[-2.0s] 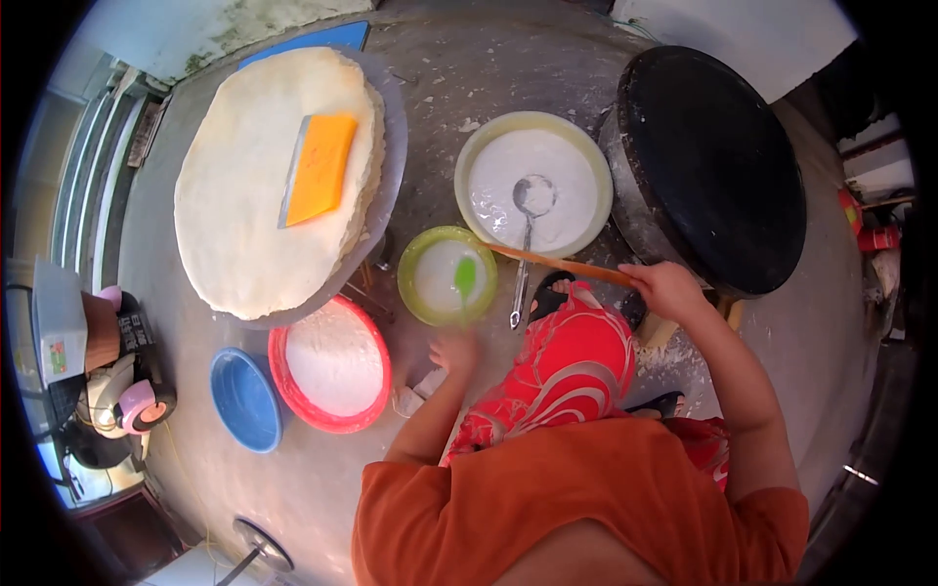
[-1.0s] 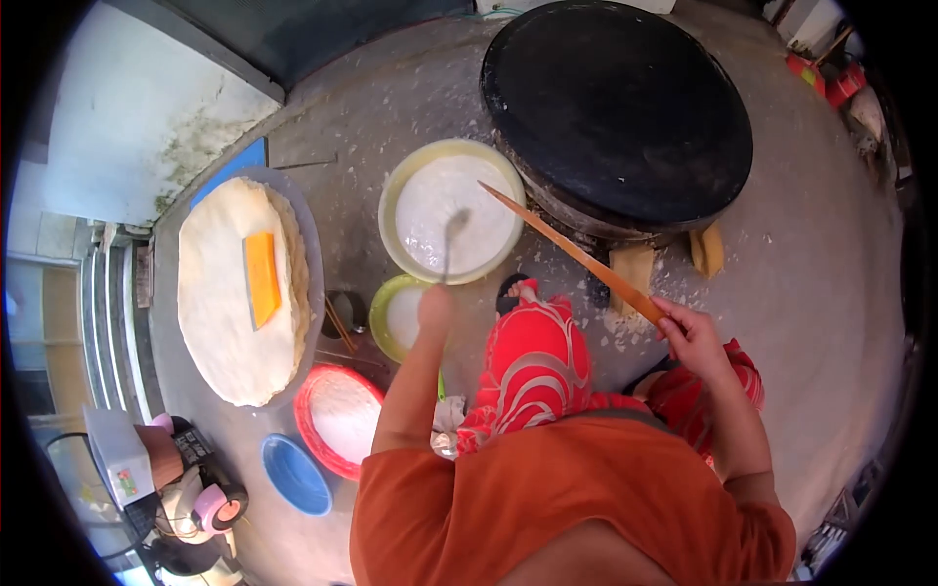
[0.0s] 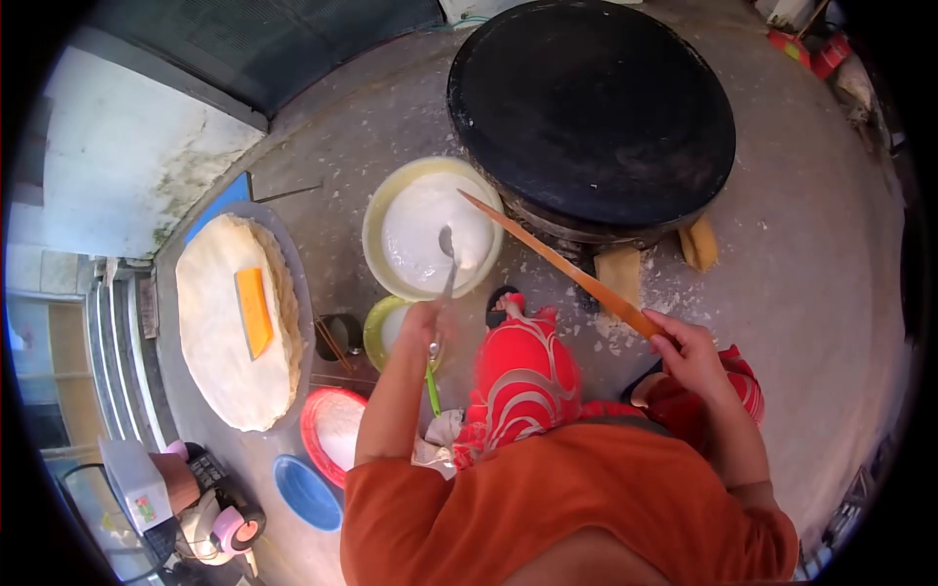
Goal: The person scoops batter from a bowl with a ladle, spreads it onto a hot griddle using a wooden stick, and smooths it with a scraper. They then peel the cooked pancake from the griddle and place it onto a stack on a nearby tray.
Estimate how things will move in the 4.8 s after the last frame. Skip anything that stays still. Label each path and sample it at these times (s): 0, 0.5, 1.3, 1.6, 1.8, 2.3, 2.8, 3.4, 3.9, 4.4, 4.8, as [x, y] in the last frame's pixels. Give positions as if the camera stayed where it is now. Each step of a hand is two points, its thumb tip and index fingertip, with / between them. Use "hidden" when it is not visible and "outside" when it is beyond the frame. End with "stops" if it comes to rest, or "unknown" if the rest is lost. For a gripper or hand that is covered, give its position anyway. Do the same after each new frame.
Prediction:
metal ladle: [450, 278] [422, 251] [436, 270] [382, 282] [340, 270] [373, 136] [474, 104] [468, 84] outside [413, 112] [441, 233]
long flat wooden stick: [563, 264] [562, 257] [563, 237] [560, 225] [561, 223] [605, 173] [558, 123] [570, 110] [558, 90] [532, 116] [546, 86]
left hand: [444, 302]/[454, 305] [421, 296]/[418, 300] [423, 300]/[441, 300] [371, 330]/[395, 327] [339, 334]/[365, 326] [379, 193]/[407, 189] [486, 143]/[491, 147] [471, 119]/[482, 121] [428, 34]/[454, 12] [405, 200]/[424, 171] [437, 285]/[447, 268]
right hand: [659, 340]/[650, 313] [657, 338]/[649, 309] [654, 325]/[646, 313] [659, 320]/[646, 316] [658, 318]/[645, 315] [683, 289]/[682, 257] [627, 180]/[609, 146] [643, 173]/[626, 143] [604, 130]/[586, 104] [587, 144]/[571, 119] [596, 127]/[581, 100]

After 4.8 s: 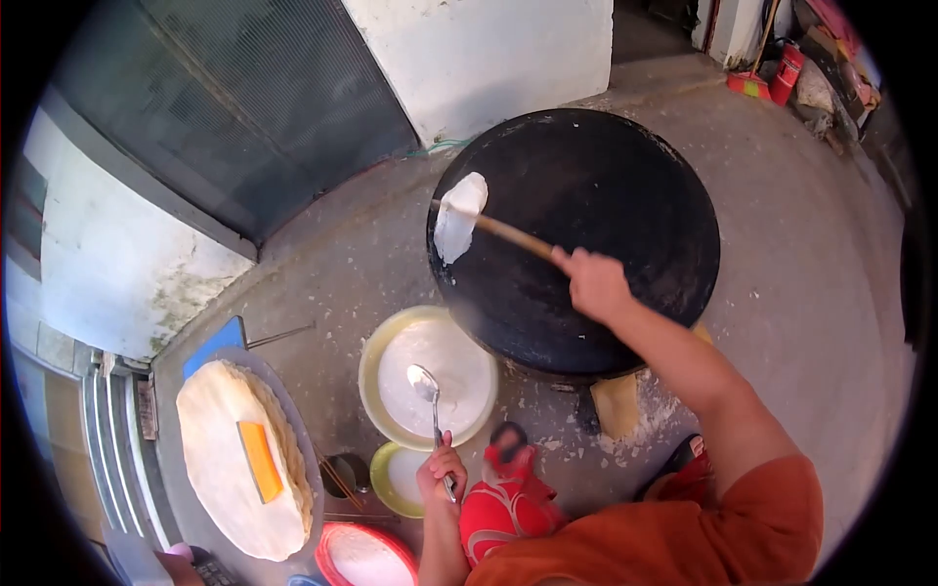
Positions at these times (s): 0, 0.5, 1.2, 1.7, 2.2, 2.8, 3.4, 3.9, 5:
metal ladle: [435, 415] [440, 413] [444, 410] [446, 411] [443, 409] [446, 410] [438, 424] [423, 430] [408, 445]
long flat wooden stick: [525, 240] [535, 227] [550, 213] [589, 186] [596, 203] [624, 169] [677, 183] [661, 191] [633, 215]
left hand: [437, 447]/[445, 432] [441, 445]/[450, 431] [444, 442]/[453, 428] [447, 443]/[455, 430] [446, 440]/[454, 428] [446, 442]/[455, 431] [440, 446]/[449, 436] [426, 452]/[435, 439] [415, 472]/[428, 459]
right hand: [578, 276]/[561, 250] [566, 261]/[553, 236] [576, 243]/[568, 213] [613, 235]/[607, 210] [611, 248]/[610, 214] [635, 207]/[637, 184] [688, 201]/[681, 185] [675, 207]/[663, 197] [645, 247]/[638, 236]

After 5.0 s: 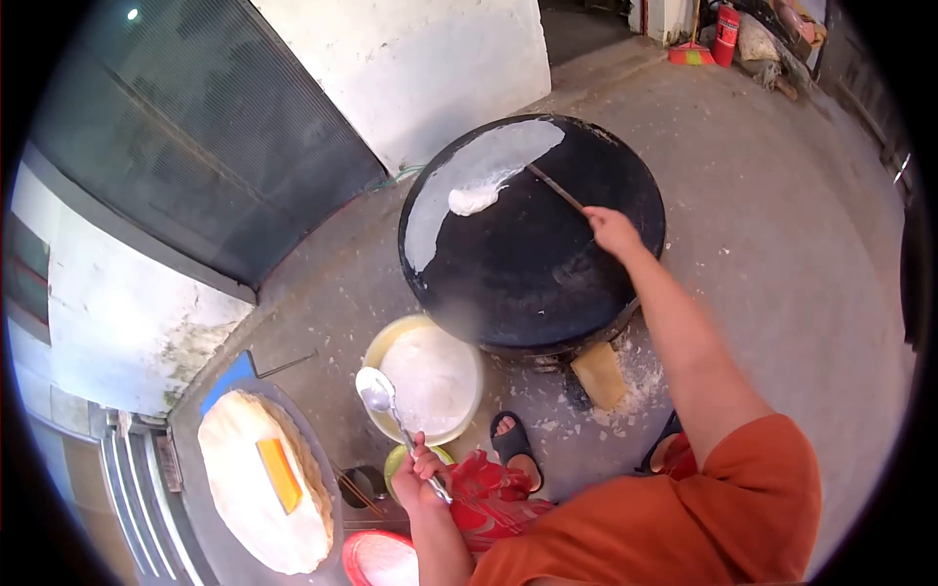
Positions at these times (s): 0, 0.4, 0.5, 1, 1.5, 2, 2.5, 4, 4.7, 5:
metal ladle: [400, 425] [406, 422] [405, 421] [406, 424] [401, 432] [400, 439] [393, 445] [410, 442] [429, 429] [437, 419]
long flat wooden stick: [569, 198] [527, 242] [528, 250] [542, 250] [543, 354] [441, 322] [473, 351] [587, 341] [639, 324] [625, 358]
left hand: [410, 450]/[418, 435] [414, 449]/[425, 435] [413, 449]/[424, 435] [415, 450]/[426, 437] [409, 458]/[422, 445] [405, 463]/[422, 450] [401, 469]/[416, 457] [417, 462]/[431, 451] [431, 450]/[448, 439] [437, 442]/[454, 430]
right hand: [585, 224]/[578, 216] [553, 248]/[546, 240] [556, 255]/[547, 249] [576, 265]/[568, 257] [579, 392]/[576, 376] [456, 357]/[453, 323] [478, 393]/[482, 355] [594, 385]/[596, 356] [658, 362]/[647, 340] [657, 368]/[642, 346]

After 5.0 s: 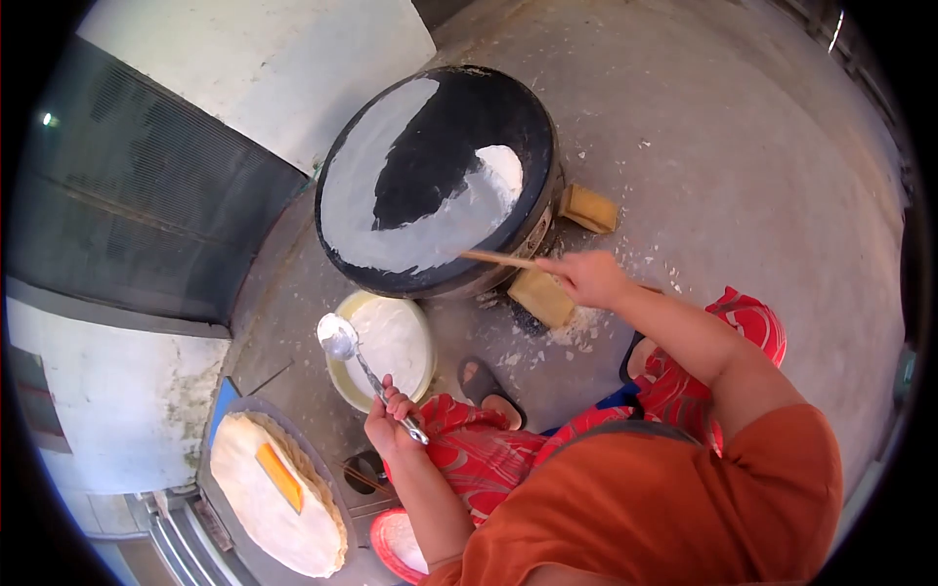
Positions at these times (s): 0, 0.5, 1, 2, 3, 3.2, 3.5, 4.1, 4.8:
metal ladle: [368, 371] [376, 354] [375, 337] [375, 321] [366, 340] [363, 345] [362, 351] [361, 358] [362, 361]
long flat wooden stick: [535, 264] [586, 194] [552, 112] [499, 71] [477, 114] [493, 121] [450, 133] [454, 149] [446, 186]
left hand: [376, 393]/[386, 376] [385, 376]/[393, 361] [382, 362]/[393, 345] [379, 345]/[390, 324] [377, 368]/[385, 351] [376, 372]/[383, 356] [372, 379]/[382, 361] stops
right hand: [574, 266]/[549, 247] [612, 196]/[588, 176] [586, 125]/[563, 118] [525, 78]/[499, 69] [508, 113]/[499, 113] [510, 129]/[503, 126] [467, 138]/[462, 138] [471, 162]/[464, 162] [468, 179]/[459, 179]

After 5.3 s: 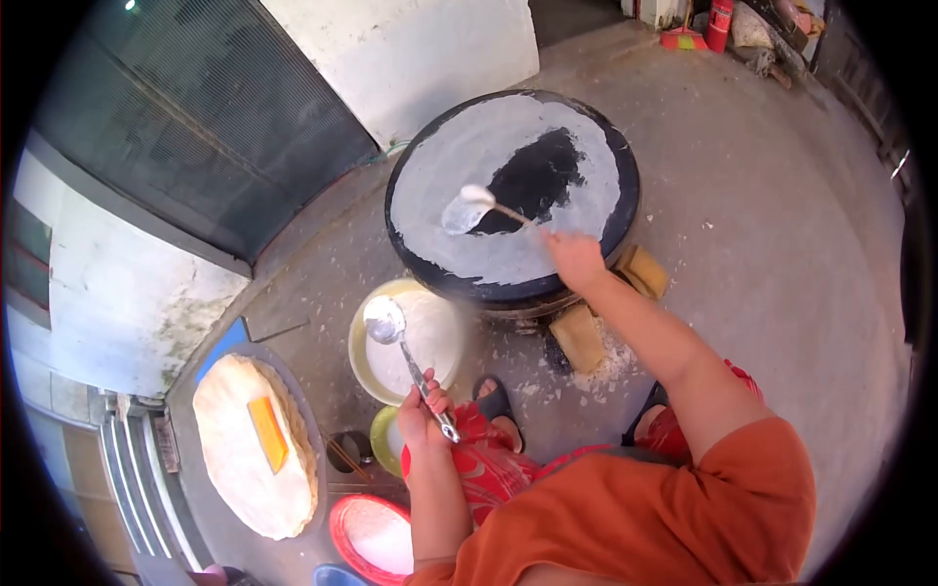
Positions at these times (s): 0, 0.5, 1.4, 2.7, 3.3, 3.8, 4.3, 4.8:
long flat wooden stick: [528, 223] [554, 201] [572, 199] [590, 210] [583, 219] [574, 239] [541, 291] [591, 247]
right hand: [558, 251]/[548, 236] [579, 240]/[567, 220] [600, 229]/[593, 210] [610, 222]/[602, 216] [591, 239]/[583, 232] [593, 275]/[577, 251] [579, 310]/[564, 287] [616, 281]/[602, 256]

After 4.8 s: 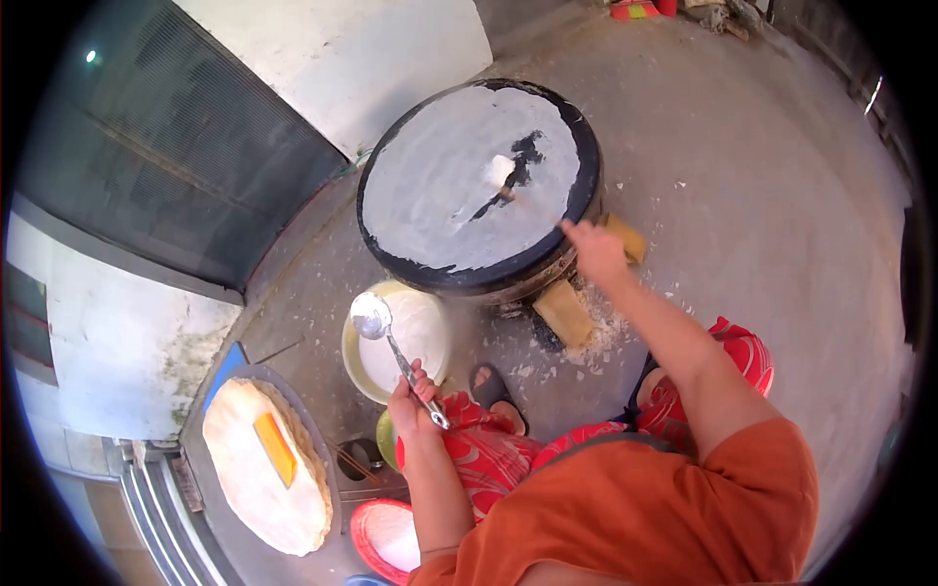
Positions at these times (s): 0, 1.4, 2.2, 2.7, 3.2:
metal ladle: [397, 353] [409, 344] [438, 326] [460, 291] [441, 282]
long flat wooden stick: [554, 218] [581, 208] [544, 254] [543, 255] [476, 243]
left hand: [401, 375]/[415, 362] [409, 367]/[426, 354] [443, 359]/[459, 353] [471, 310]/[486, 319] [433, 318]/[450, 297]
right hand: [584, 248]/[566, 225] [610, 220]/[599, 212] [585, 274]/[572, 262] [570, 291]/[561, 277] [546, 291]/[534, 269]

